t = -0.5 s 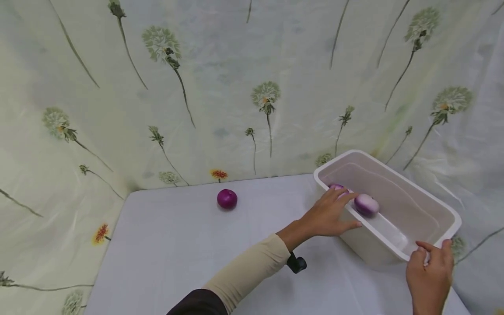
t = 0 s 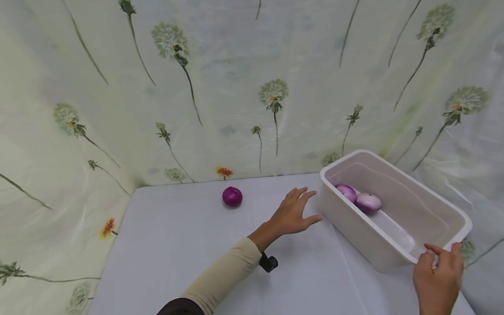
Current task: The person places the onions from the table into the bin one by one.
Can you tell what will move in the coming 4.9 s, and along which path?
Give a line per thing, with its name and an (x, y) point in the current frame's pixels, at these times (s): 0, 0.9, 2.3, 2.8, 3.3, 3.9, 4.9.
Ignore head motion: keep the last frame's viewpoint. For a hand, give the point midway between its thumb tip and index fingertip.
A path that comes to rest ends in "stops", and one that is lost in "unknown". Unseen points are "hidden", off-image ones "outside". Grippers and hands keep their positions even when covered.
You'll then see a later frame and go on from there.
dark purple onion: (232, 197) (232, 197) (232, 196) (232, 196) (232, 197) (233, 198) (246, 193)
left hand: (326, 202) (254, 190) (245, 193) (245, 193) (245, 194) (245, 195) (257, 190)

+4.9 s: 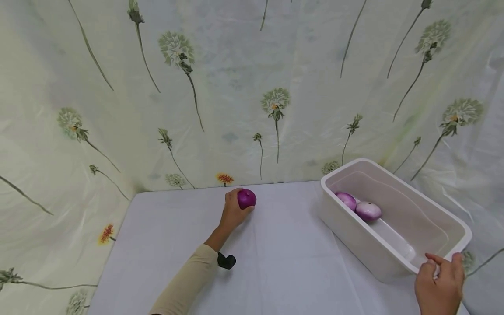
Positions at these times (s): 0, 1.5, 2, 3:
dark purple onion: (247, 199) (320, 183) (351, 191) (374, 230)
left hand: (258, 196) (329, 181) (361, 189) unknown

